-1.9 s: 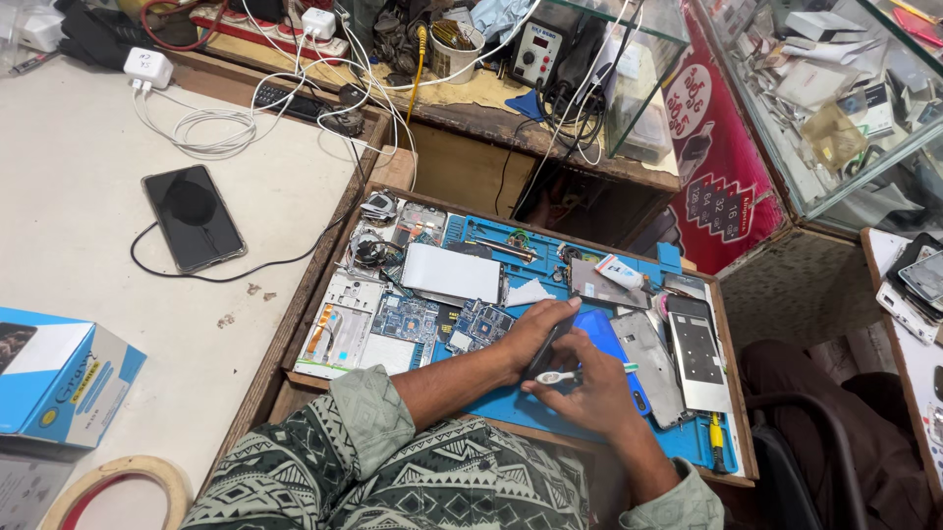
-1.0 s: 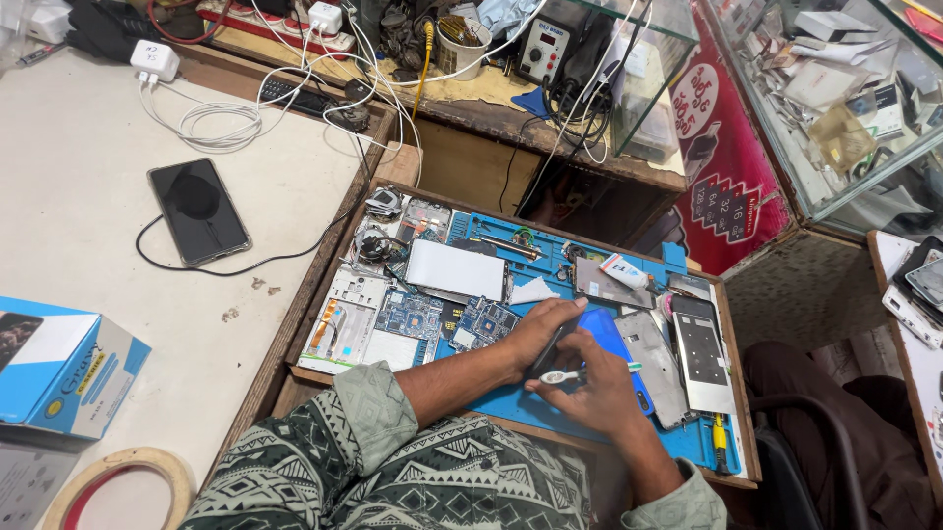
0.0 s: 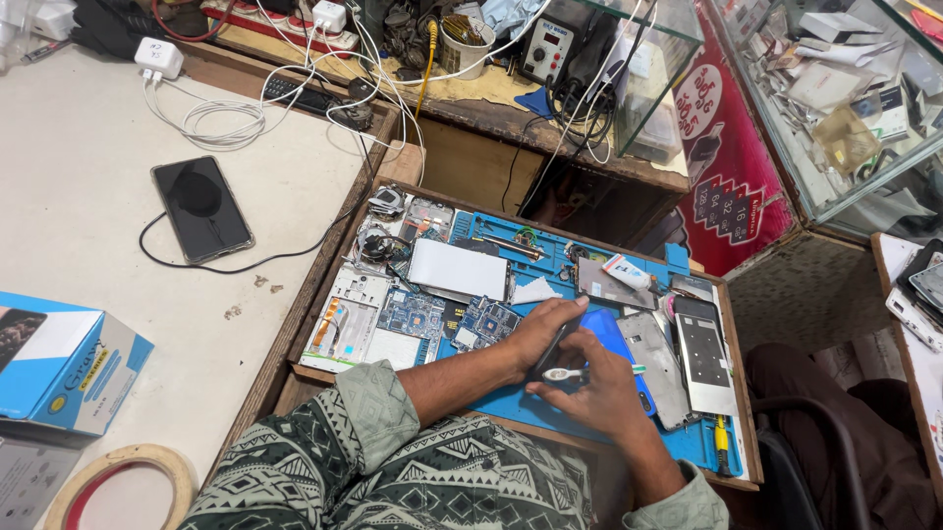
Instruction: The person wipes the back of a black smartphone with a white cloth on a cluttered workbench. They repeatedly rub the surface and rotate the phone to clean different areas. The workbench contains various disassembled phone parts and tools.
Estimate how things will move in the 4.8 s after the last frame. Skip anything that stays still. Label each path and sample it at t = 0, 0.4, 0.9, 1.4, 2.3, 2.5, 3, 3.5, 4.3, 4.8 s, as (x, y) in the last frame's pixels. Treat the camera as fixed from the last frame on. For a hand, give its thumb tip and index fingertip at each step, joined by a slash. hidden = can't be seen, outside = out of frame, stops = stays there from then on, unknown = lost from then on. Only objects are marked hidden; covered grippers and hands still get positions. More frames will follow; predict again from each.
right hand: (530, 391)/(561, 344) (531, 391)/(560, 336) (530, 389)/(558, 331) (530, 390)/(558, 332) (531, 387)/(560, 329) (531, 389)/(559, 330) (529, 388)/(562, 345) (532, 388)/(551, 357) (528, 394)/(559, 367) (530, 391)/(554, 365)

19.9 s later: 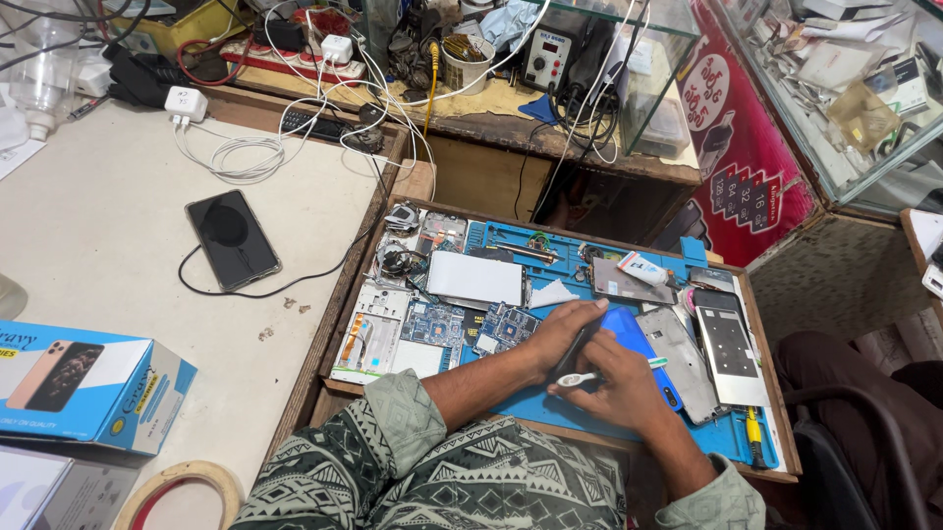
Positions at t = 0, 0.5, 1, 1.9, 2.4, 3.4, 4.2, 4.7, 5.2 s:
black smartphone: (578, 346) (578, 346) (578, 346) (576, 342) (578, 341) (539, 344) (562, 341) (586, 338) (587, 335)
white and green toothbrush: (603, 372) (603, 373) (603, 373) (603, 370) (605, 369) (564, 374) (592, 372) (611, 374) (611, 371)
left hand: (600, 303)/(604, 312) (600, 304)/(601, 311) (600, 302)/(602, 310) (600, 298)/(604, 307) (599, 294)/(604, 308) (548, 298)/(557, 307) (576, 300)/(582, 304) (596, 295)/(606, 311) (601, 294)/(607, 312)
right hand: (554, 391)/(584, 370) (554, 391)/(579, 367) (554, 392)/(582, 369) (553, 388)/(579, 363) (554, 387)/(583, 367) (526, 396)/(539, 367) (548, 392)/(559, 365) (563, 396)/(595, 373) (560, 392)/(585, 368)

